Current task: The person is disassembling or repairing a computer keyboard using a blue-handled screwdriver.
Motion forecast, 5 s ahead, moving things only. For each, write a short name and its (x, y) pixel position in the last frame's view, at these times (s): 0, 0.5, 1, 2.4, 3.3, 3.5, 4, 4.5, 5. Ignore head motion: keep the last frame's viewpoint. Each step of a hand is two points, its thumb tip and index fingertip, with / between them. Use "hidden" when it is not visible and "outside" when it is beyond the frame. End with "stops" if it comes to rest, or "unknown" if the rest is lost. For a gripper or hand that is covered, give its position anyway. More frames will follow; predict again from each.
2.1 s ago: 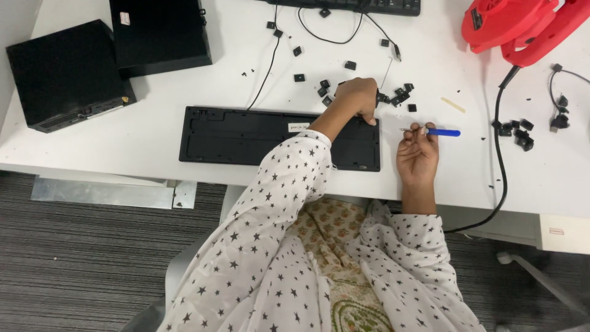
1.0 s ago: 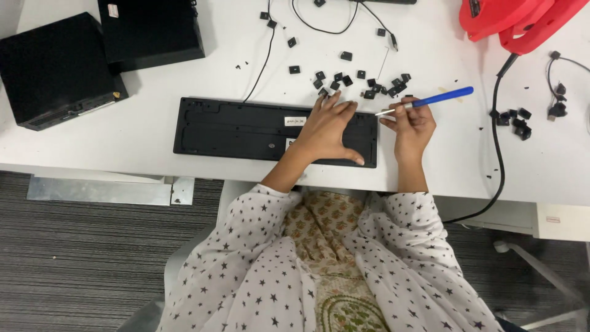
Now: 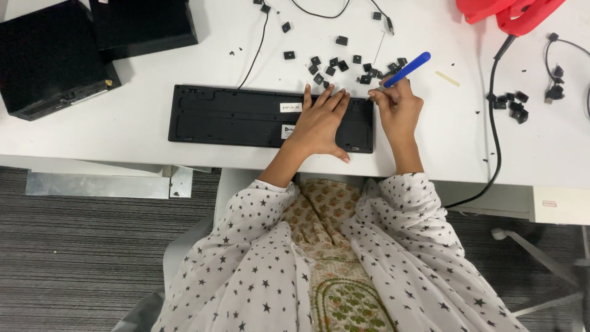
blue-handled screwdriver: (399, 76) (392, 77) (386, 74) (398, 68) stops
left hand: (344, 165)/(344, 94) (344, 164)/(345, 94) (372, 85)/(376, 61) (405, 72)/(411, 56) (411, 67)/(415, 48) (412, 67)/(415, 49) (414, 70)/(412, 54) (412, 66)/(415, 51) (413, 75)/(409, 53)
right hand: (373, 88)/(383, 83) (372, 90)/(378, 84) (367, 92)/(378, 83) (387, 83)/(392, 75) (393, 79)/(398, 69) stops

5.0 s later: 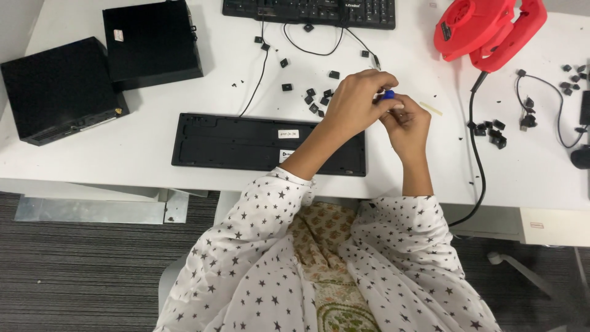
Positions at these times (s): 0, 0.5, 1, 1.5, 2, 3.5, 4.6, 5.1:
left hand: (399, 103)/(394, 84) (397, 102)/(391, 90) (391, 98)/(399, 88) (394, 101)/(399, 86) (398, 107)/(398, 85) (390, 101)/(401, 94) (396, 96)/(400, 87) (374, 128)/(361, 83)
right hand: (379, 109)/(381, 98) (413, 112)/(428, 106) (386, 117)/(395, 87) (377, 113)/(380, 105) (378, 111)/(381, 108) (382, 114)/(381, 109) (382, 102)/(385, 105) (378, 108)/(383, 99)

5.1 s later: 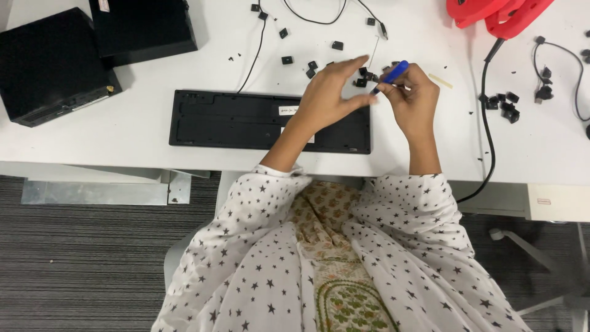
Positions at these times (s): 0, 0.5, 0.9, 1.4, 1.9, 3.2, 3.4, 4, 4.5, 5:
blue-handled screwdriver: (388, 79) (385, 87) (385, 98) (379, 93) (374, 95) (372, 96) (371, 96) (410, 86) (424, 109) (432, 124)
left hand: (378, 105)/(365, 56) (353, 163)/(332, 101) (353, 161)/(331, 102) (354, 160)/(332, 103) (354, 158)/(331, 102) (352, 158)/(329, 103) (351, 158)/(328, 104) (352, 159)/(330, 105) (340, 136)/(324, 108) (225, 60)/(227, 54)
right hand: (384, 83)/(389, 73) (373, 88)/(390, 69) (387, 100)/(386, 94) (391, 88)/(390, 83) (385, 92)/(379, 89) (384, 88)/(391, 84) (380, 91)/(389, 86) (420, 92)/(419, 88) (435, 106)/(436, 107) (425, 116)/(427, 117)

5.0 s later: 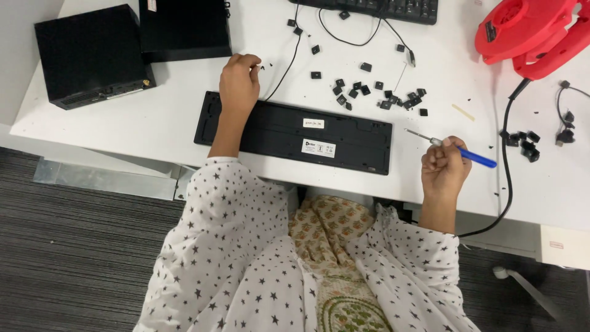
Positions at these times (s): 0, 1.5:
blue-handled screwdriver: (452, 148) (462, 157)
left hand: (253, 66)/(256, 60) (375, 124)/(379, 123)
right hand: (445, 140)/(447, 141) (460, 146)/(461, 153)

